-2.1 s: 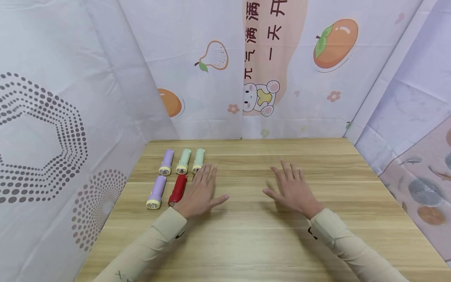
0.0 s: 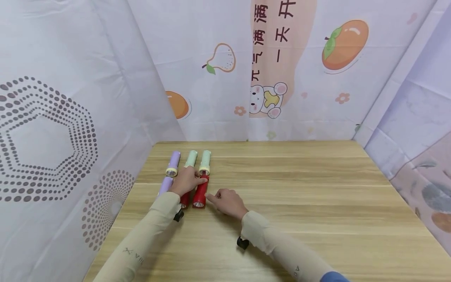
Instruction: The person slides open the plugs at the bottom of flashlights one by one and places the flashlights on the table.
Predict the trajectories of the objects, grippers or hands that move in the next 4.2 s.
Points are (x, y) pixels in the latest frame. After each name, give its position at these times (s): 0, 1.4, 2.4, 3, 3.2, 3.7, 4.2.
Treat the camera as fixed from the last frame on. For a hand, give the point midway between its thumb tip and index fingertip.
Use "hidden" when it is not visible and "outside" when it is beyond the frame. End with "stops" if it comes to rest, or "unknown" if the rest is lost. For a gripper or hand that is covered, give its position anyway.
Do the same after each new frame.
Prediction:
red flashlight: (202, 191) (201, 191) (214, 189) (230, 191) (237, 192) (248, 194) (256, 197)
left hand: (201, 183) (200, 181) (212, 176) (228, 176) (234, 178) (245, 182) (256, 188)
right hand: (208, 202) (198, 204) (212, 202) (228, 205) (234, 205) (245, 206) (253, 209)

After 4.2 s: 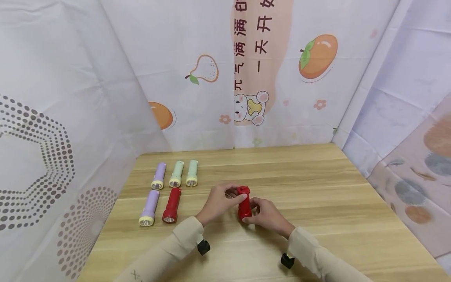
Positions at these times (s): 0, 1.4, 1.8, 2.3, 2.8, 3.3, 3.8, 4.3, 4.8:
red flashlight: (245, 204) (251, 208) stops
left hand: (244, 195) (255, 205) (251, 200) stops

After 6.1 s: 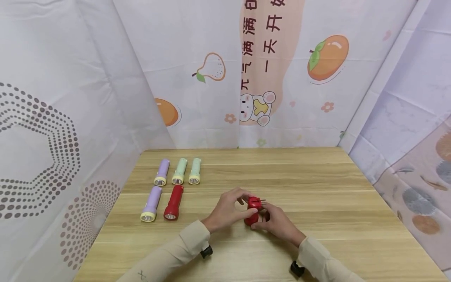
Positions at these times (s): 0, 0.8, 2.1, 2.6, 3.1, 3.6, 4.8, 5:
red flashlight: (253, 211) (255, 206) (292, 199) (301, 197) (305, 199) (309, 199) stops
left hand: (255, 206) (253, 192) (291, 185) (300, 185) (303, 187) (307, 189) (307, 193) (305, 193)
right hand: (250, 221) (257, 221) (296, 215) (305, 212) (311, 213) (315, 212) stops

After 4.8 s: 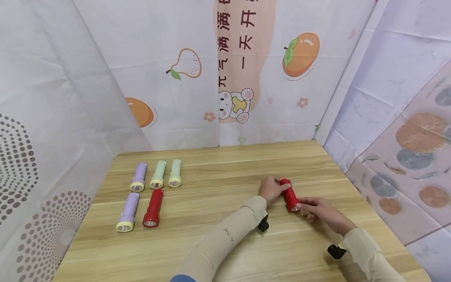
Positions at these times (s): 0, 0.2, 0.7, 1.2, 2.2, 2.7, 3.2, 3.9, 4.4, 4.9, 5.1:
left hand: (287, 187) (286, 187) (273, 189) (251, 194) (230, 211) (212, 199) (191, 186) (167, 168) (168, 162) stops
right hand: (298, 204) (298, 203) (301, 195) (280, 194) (255, 211) (246, 203) (225, 197) (204, 195) (192, 190) (187, 186) (185, 184)

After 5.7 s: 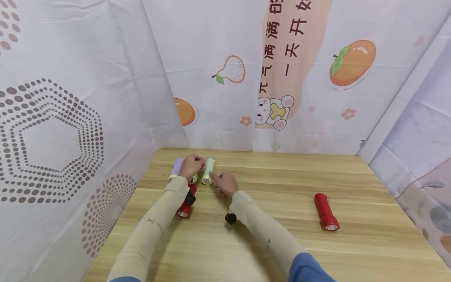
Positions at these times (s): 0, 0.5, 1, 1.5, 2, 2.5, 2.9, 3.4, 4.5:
pale green flashlight: (209, 171) (209, 171) (211, 172) (209, 171) (211, 173) (221, 179) (230, 188) (245, 203) (255, 212)
left hand: (202, 161) (202, 163) (205, 167) (206, 161) (208, 162) (216, 165) (227, 175) (243, 188) (254, 200)
right hand: (210, 181) (207, 182) (208, 184) (206, 184) (208, 184) (218, 190) (229, 201) (244, 217) (253, 225)

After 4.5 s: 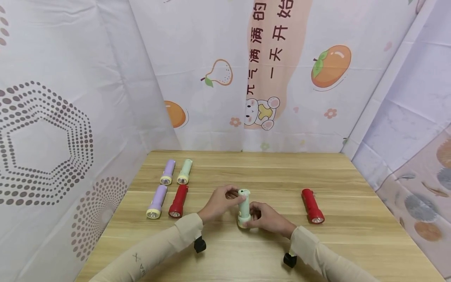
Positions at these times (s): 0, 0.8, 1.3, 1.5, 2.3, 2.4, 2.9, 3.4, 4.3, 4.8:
pale green flashlight: (244, 208) (246, 216) stops
left hand: (243, 197) (246, 213) (247, 214) (246, 212) stops

